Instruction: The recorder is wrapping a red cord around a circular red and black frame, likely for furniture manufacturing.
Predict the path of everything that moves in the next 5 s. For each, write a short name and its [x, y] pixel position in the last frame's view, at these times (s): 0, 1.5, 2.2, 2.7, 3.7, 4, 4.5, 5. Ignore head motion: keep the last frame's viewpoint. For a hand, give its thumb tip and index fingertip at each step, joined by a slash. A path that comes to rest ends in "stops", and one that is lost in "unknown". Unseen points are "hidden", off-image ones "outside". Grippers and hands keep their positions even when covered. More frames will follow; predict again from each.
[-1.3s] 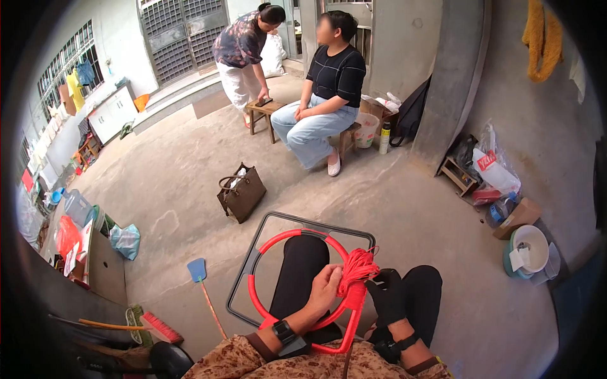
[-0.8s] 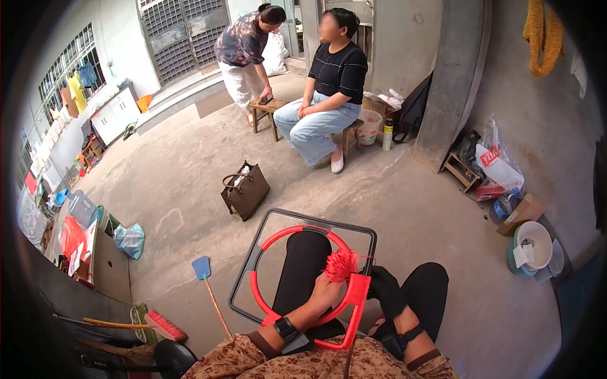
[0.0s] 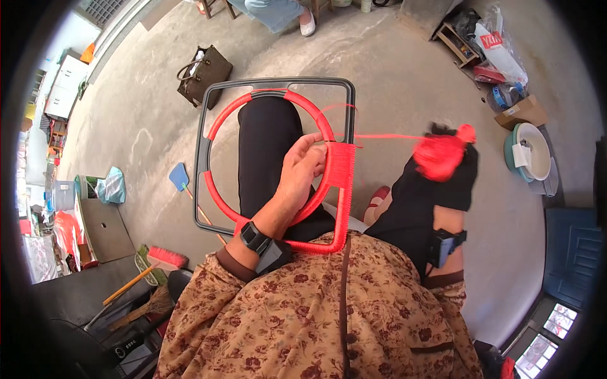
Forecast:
bundle of red cord: [443, 154] [399, 158] [440, 182] [437, 182] [441, 184] [440, 180] [382, 182] [368, 174]
left hand: [322, 147]/[328, 138] [338, 149]/[339, 149] [339, 151]/[345, 154] [333, 147]/[339, 151] [334, 151]/[335, 152] [333, 149]/[329, 149] [336, 154]/[331, 155] [337, 157]/[330, 157]
right hand: [461, 151]/[454, 140] [392, 143]/[392, 146] [441, 164]/[443, 166] [439, 164]/[441, 169] [442, 164]/[444, 169] [441, 162]/[442, 165] [375, 166]/[376, 166] [355, 163]/[356, 161]

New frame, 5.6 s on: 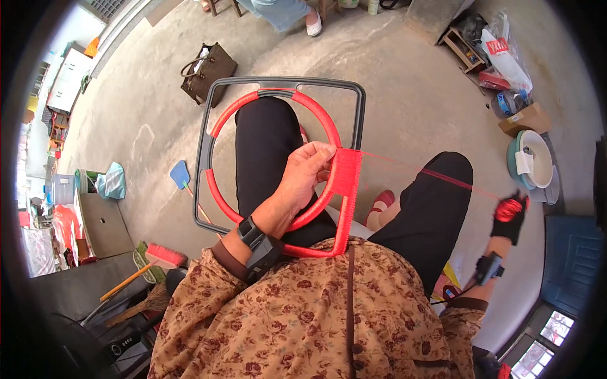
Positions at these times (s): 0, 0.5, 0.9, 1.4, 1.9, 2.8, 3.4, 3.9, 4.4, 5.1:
red and black frame with ring: [278, 162] [275, 164] [277, 163] [274, 163] [273, 161] [274, 157] [275, 157] [278, 157] [274, 154] [237, 150]
bundle of red cord: [510, 208] [379, 206] [314, 154] [419, 139] [502, 173] [415, 161] [388, 164] [385, 155] [426, 175] [424, 209]
left hand: [328, 147]/[332, 154] [334, 152]/[342, 157] [321, 153]/[317, 136] [324, 151]/[320, 134] [322, 142]/[326, 138] [327, 140]/[330, 140] [327, 139]/[337, 146] [332, 139]/[349, 148] [343, 146]/[345, 137] [207, 193]/[235, 136]
right hand: [523, 198]/[516, 191] [402, 210]/[399, 190] [369, 135]/[385, 111] [402, 138]/[406, 121] [500, 153]/[502, 153] [415, 137]/[412, 144] [388, 137]/[379, 140] [382, 133]/[384, 142] [428, 153]/[419, 149] [425, 205]/[420, 195]

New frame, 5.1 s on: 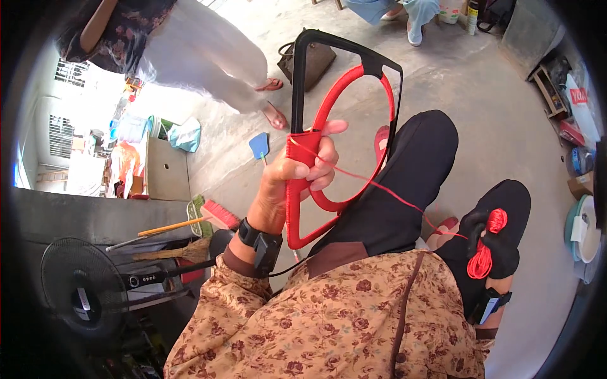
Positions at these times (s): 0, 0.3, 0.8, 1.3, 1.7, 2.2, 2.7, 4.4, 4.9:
red and black frame with ring: [341, 137] [378, 164] [390, 166] [388, 160] [386, 156] [386, 156] [380, 158] stops
bundle of red cord: [486, 246] [487, 244] [467, 217] [463, 215] [463, 211] [462, 211] [466, 180] [455, 175] [501, 215]
left hand: [303, 169]/[339, 123] [371, 171]/[398, 157] [449, 190]/[450, 182] [433, 189]/[432, 178] [431, 186]/[432, 175] [429, 184]/[429, 179] [429, 167]/[431, 164] [434, 173]/[436, 167] [427, 169]/[428, 171]
right hand: [488, 242]/[487, 232] [496, 231]/[491, 221] [470, 193]/[466, 189] [457, 192]/[456, 197] [455, 191]/[457, 195] [451, 194]/[458, 197] [457, 174]/[460, 158] [448, 183]/[453, 173] [509, 186]/[502, 180]

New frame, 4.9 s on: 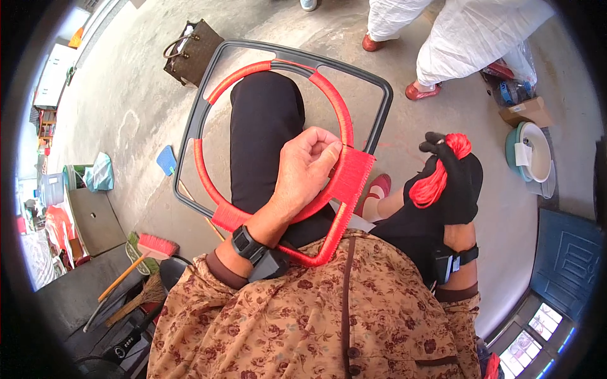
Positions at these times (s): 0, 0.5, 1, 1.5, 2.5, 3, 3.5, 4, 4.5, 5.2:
bundle of red cord: [438, 173] [386, 175] [405, 172] [360, 119] [307, 112] [316, 120] [491, 197] [378, 163] [374, 164] [478, 188]
left hand: [339, 146]/[341, 147] [339, 151]/[336, 149] [337, 150]/[331, 144] [332, 136]/[328, 114] [311, 141]/[315, 134] [329, 143]/[335, 138] [328, 142]/[330, 141] [332, 146]/[330, 143] [331, 148]/[325, 146] [332, 144]/[330, 142]
right hand: [441, 142]/[432, 136] [377, 153]/[372, 150] [407, 143]/[395, 136] [384, 130]/[380, 103] [406, 291]/[407, 277] [347, 154]/[347, 133] [507, 180]/[499, 168] [362, 156]/[364, 149] [360, 154]/[362, 148] [444, 187]/[437, 181]

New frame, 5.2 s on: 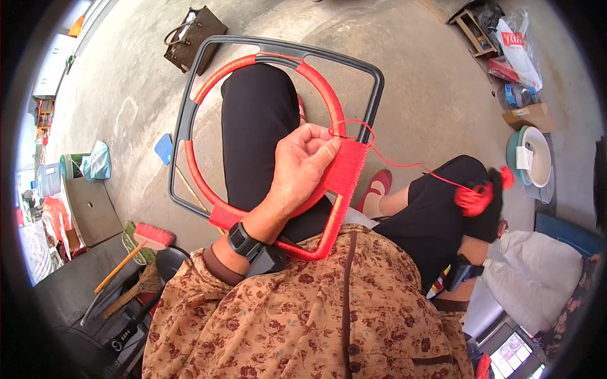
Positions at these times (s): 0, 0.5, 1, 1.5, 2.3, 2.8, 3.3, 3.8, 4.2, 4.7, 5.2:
red and black frame with ring: [272, 143] [272, 141] [273, 141] [275, 141] [220, 142] [280, 150] [286, 146] [283, 149] [282, 147] [273, 148] [279, 149]
bundle of red cord: [481, 194] [405, 172] [394, 167] [414, 193] [400, 202] [417, 200] [334, 134] [313, 132] [325, 133] [513, 219] [453, 197]
left hand: [337, 142]/[335, 139] [336, 140]/[335, 136] [342, 143]/[340, 143] [306, 116]/[316, 124] [193, 143]/[222, 130] [346, 131]/[363, 143] [344, 139]/[349, 129] [320, 122]/[309, 102] [337, 129]/[338, 120] [355, 142]/[361, 147] [333, 131]/[345, 133]
right hand: [447, 191]/[440, 185] [401, 154]/[396, 160] [366, 160]/[373, 162] [429, 173]/[412, 161] [407, 191]/[391, 177] [434, 185]/[415, 172] [340, 160]/[337, 139] [474, 123]/[419, 89] [345, 169]/[348, 145] [513, 213]/[508, 195] [464, 206]/[465, 187]

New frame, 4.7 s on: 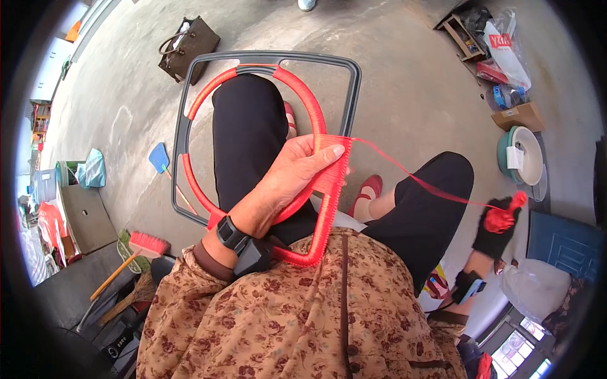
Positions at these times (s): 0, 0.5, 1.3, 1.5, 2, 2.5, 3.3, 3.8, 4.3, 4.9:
red and black frame with ring: [263, 153] [269, 154] [257, 154] [257, 155] [268, 149] [267, 146] [268, 146] [268, 143] stops
bundle of red cord: [504, 215] [441, 197] [350, 125] [436, 147] [467, 182] [363, 166] [368, 150] stops
left hand: [341, 145]/[347, 150] [320, 136]/[332, 138] [322, 157]/[309, 125] [314, 146]/[311, 137] [329, 152]/[324, 145] [334, 155]/[331, 150] [333, 145]/[333, 140] [334, 142]/[334, 135] [334, 149]/[335, 139] [336, 144]/[338, 135]
right hand: [504, 209]/[497, 192] [453, 205]/[454, 187] [350, 139]/[351, 106] [417, 170]/[417, 147] [464, 176]/[466, 162] [353, 166]/[353, 143] [355, 147]/[356, 130] [352, 146]/[358, 125] [354, 147]/[357, 132] [349, 147]/[358, 129]

